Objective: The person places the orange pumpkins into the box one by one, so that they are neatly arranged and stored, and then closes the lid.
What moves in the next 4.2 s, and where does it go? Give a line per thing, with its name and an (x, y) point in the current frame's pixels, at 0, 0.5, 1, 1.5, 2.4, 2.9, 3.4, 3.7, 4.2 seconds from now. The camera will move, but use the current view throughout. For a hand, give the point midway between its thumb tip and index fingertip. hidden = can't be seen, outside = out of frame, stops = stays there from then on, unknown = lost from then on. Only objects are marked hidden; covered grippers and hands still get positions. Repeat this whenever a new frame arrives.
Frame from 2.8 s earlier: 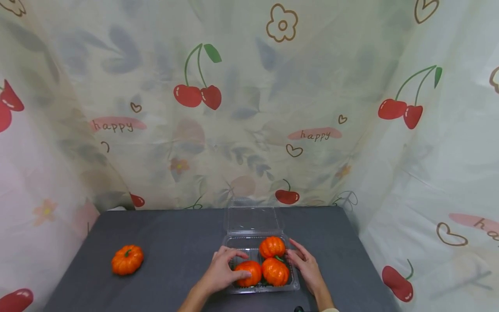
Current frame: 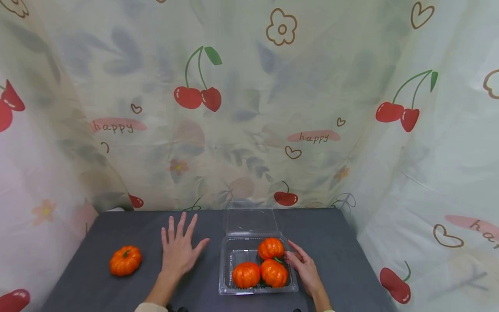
small orange pumpkin: (126, 261) (126, 261) (126, 261) (126, 260) (127, 258) (131, 255) (146, 240) (156, 233) (165, 233)
left hand: (205, 225) (188, 224) (169, 224) (148, 230) (128, 242) (139, 242) (153, 230) (164, 225) (175, 226)

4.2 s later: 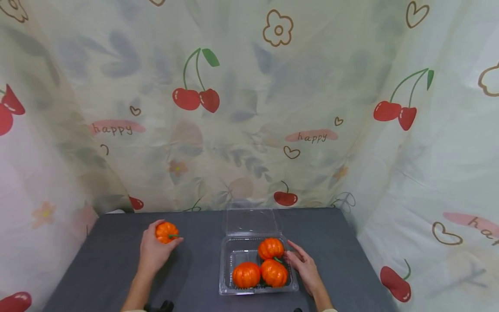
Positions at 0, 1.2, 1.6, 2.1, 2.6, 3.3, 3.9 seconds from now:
small orange pumpkin: (165, 234) (185, 229) (195, 227) (205, 227) (217, 230) (230, 236) (237, 246)
left hand: (175, 227) (186, 214) (199, 216) (209, 217) (220, 223) (231, 230) (237, 238)

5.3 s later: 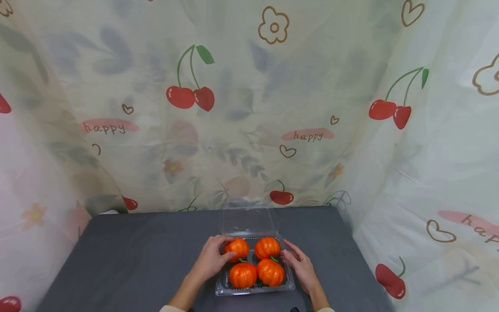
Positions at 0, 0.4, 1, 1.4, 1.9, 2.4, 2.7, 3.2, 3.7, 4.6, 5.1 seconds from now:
left hand: (237, 244) (226, 230) (220, 224) (223, 227) (223, 228) (223, 227) (223, 228) (223, 229) (223, 232) stops

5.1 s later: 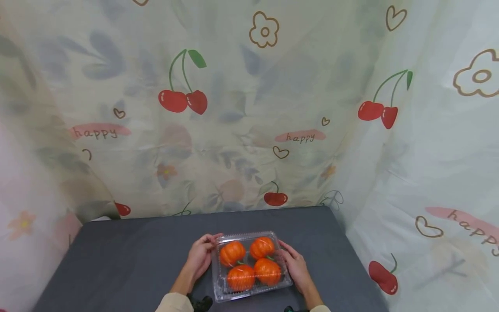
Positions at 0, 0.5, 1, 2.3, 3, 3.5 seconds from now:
small orange pumpkin: (232, 254) (230, 247) (227, 234) (223, 229) stops
small orange pumpkin: (241, 278) (237, 271) (231, 255) (229, 250) stops
clear plastic clamshell box: (251, 265) (247, 259) (242, 245) (239, 239) stops
left hand: (216, 238) (212, 233) (210, 243) (210, 260) stops
right hand: (278, 241) (276, 240) (273, 234) (268, 255) stops

